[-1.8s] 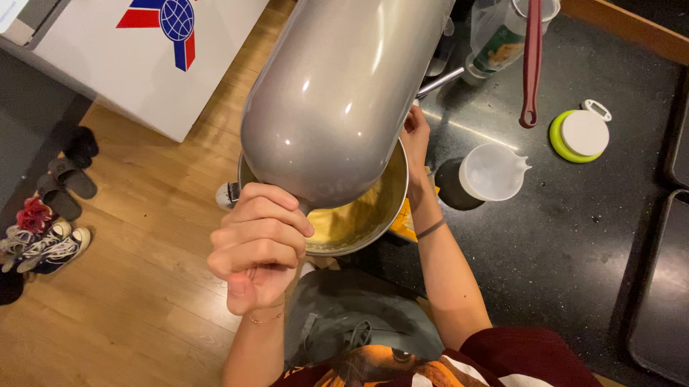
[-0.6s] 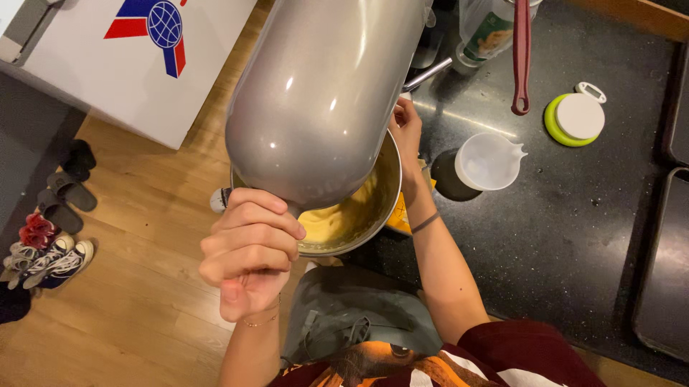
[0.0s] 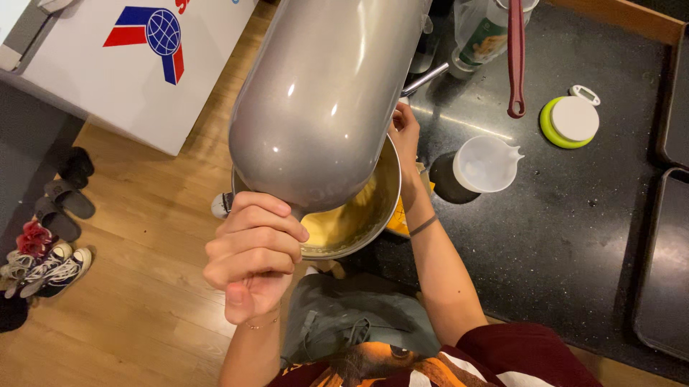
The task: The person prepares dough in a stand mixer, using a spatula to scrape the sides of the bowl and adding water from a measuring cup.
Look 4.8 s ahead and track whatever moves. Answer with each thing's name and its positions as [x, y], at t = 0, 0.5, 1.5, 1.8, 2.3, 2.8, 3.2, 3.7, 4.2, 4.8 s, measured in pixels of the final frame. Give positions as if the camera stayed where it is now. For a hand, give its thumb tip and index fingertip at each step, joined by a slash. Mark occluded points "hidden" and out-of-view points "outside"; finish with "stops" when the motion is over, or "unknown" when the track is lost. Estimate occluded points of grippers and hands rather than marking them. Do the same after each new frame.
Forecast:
red-handled spatula: [516, 41] [516, 41] [516, 41] [516, 41] [516, 41] [516, 41] [516, 41] [543, 63] [458, 234] [408, 192]
silver stand mixer head: [325, 91] [325, 91] [325, 91] [325, 91] [325, 91] [323, 84] [303, 118] [352, 6] [388, 55] [388, 55]
left hand: [240, 284]/[290, 266] [231, 285]/[289, 267] [234, 280]/[286, 266] [240, 278]/[289, 264] [233, 279]/[283, 265] [283, 281]/[279, 279] [275, 262]/[275, 258] outside/[305, 12] [209, 197]/[245, 201] [205, 188]/[238, 213]
right hand: [384, 110]/[385, 103] [384, 107]/[385, 101] [384, 108]/[384, 103] [385, 108]/[385, 101] [383, 114]/[388, 101] [450, 61]/[420, 94] [516, 81]/[542, 70] [532, 123]/[519, 122] [533, 274]/[533, 245] [377, 172]/[363, 159]

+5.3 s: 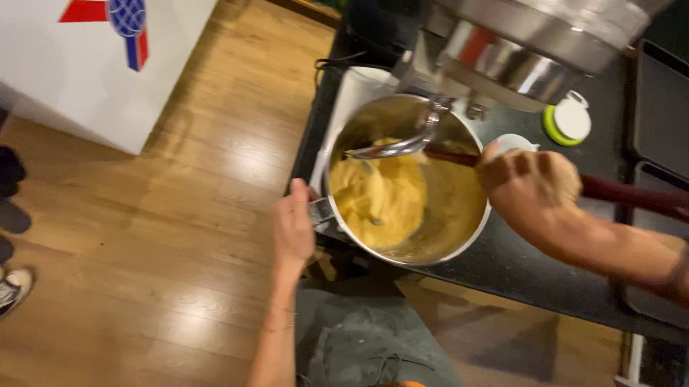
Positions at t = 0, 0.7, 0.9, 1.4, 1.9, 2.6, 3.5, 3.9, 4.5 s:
red-handled spatula: [560, 183] [501, 153] [499, 177] [474, 226] [416, 260] [368, 262] [560, 292] [622, 219] [561, 216]
metal dough hook: [401, 146] [401, 146] [401, 146] [401, 146] [401, 146] [401, 146] [409, 170] [389, 142] [389, 142]
left hand: [298, 181]/[317, 208] [302, 182]/[307, 208] [297, 184]/[306, 203] [293, 174]/[300, 194] [301, 189]/[301, 207] [316, 196]/[313, 217] [433, 149]/[424, 131] [395, 142]/[374, 104] [308, 184]/[310, 195]
right hand: [523, 183]/[496, 154] [525, 151]/[487, 136] [534, 185]/[515, 172] [493, 229]/[494, 241] [406, 248]/[389, 266] [365, 217]/[363, 212] [463, 263]/[435, 248] [577, 209]/[529, 224] [618, 248]/[590, 232]

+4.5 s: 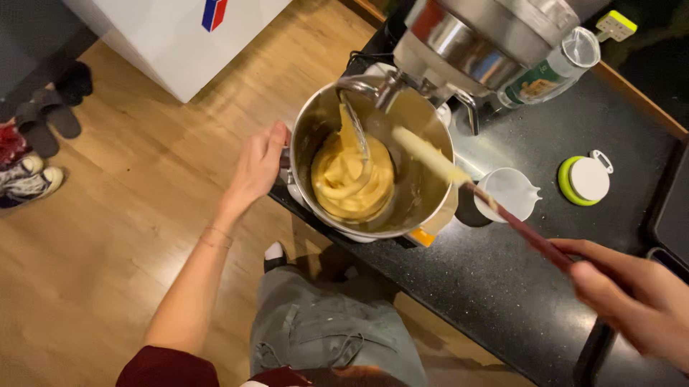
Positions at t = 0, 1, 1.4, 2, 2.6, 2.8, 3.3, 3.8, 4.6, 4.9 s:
red-handled spatula: [511, 220] [461, 212] [378, 242] [344, 221] [426, 220] [476, 183] [520, 204] [508, 218] [475, 293] [548, 197]
silver stand mixer head: [490, 38] [490, 38] [490, 38] [490, 38] [490, 38] [490, 38] [490, 38] [490, 38] [490, 38] outside
metal dough hook: [350, 102] [350, 102] [350, 102] [350, 102] [350, 102] [350, 102] [350, 102] [380, 113] [369, 94] [369, 94]
left hand: [281, 124]/[287, 143] [282, 128]/[289, 134] [288, 134]/[294, 137] [274, 128]/[284, 154] [280, 149]/[295, 165] [274, 153]/[289, 164] [266, 121]/[279, 131] [376, 103]/[397, 74] outside outside
right hand: [561, 266]/[545, 250] [460, 207]/[468, 208] [361, 212]/[352, 236] [341, 173]/[322, 155] [389, 205]/[387, 207] [444, 178]/[419, 187] [545, 212]/[499, 209] [501, 227]/[496, 215] [518, 386]/[517, 323] [543, 242]/[546, 231]

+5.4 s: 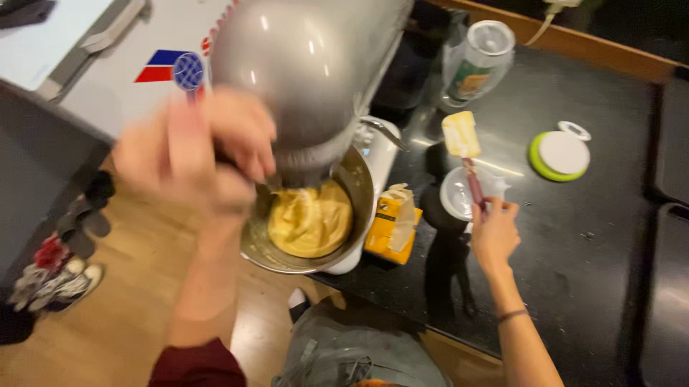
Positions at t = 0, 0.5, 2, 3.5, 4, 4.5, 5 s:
red-handled spatula: [474, 185] [482, 198] stops
silver stand mixer head: [307, 75] [305, 93] [301, 131] stops
left hand: [190, 116]/[244, 145] [214, 263]/[250, 242] [188, 272]/[238, 253] [83, 310]/[129, 316] [209, 180]/[226, 201] [209, 184]/[222, 194] [205, 187]/[221, 199]
right hand: [473, 207]/[488, 199] [393, 138]/[398, 125] [385, 120]/[371, 149] [379, 181]/[395, 148] [371, 179]/[388, 141] [357, 158]/[389, 134] [370, 156]/[394, 132]

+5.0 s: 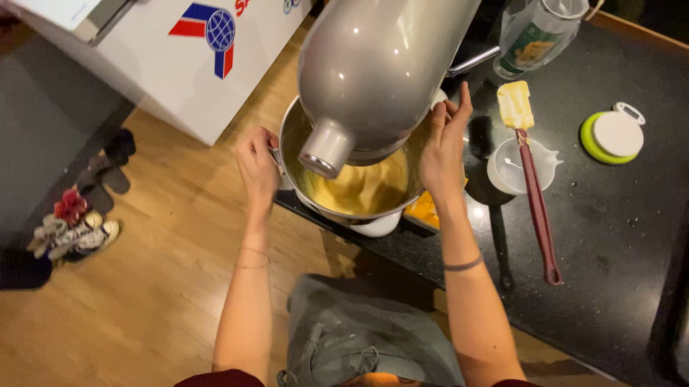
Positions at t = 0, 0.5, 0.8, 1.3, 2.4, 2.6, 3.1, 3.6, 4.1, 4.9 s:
right hand: [441, 107]/[465, 85] [437, 109]/[465, 88] [437, 110]/[467, 90] [436, 109]/[466, 87] [468, 102]/[467, 88] [445, 98]/[432, 98] [429, 99]/[417, 102] [446, 101]/[448, 85] [430, 104]/[450, 84] [428, 105]/[452, 86]

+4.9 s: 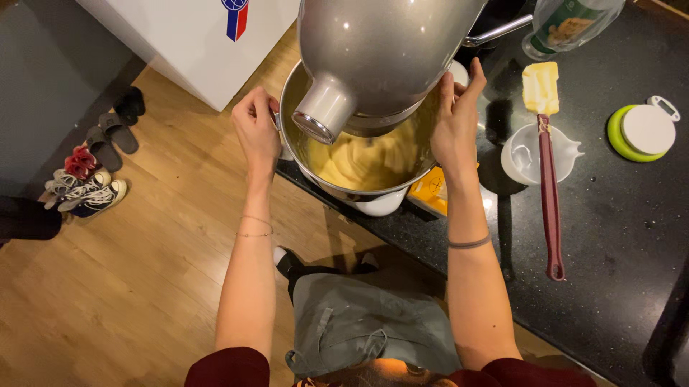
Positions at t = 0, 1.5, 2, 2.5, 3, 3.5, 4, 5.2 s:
right hand: [448, 77]/[477, 57] [447, 80]/[479, 58] [445, 80]/[483, 59] [447, 80]/[485, 60] [450, 83]/[490, 58] [446, 85]/[494, 54] [433, 83]/[478, 46] [444, 77]/[479, 53]

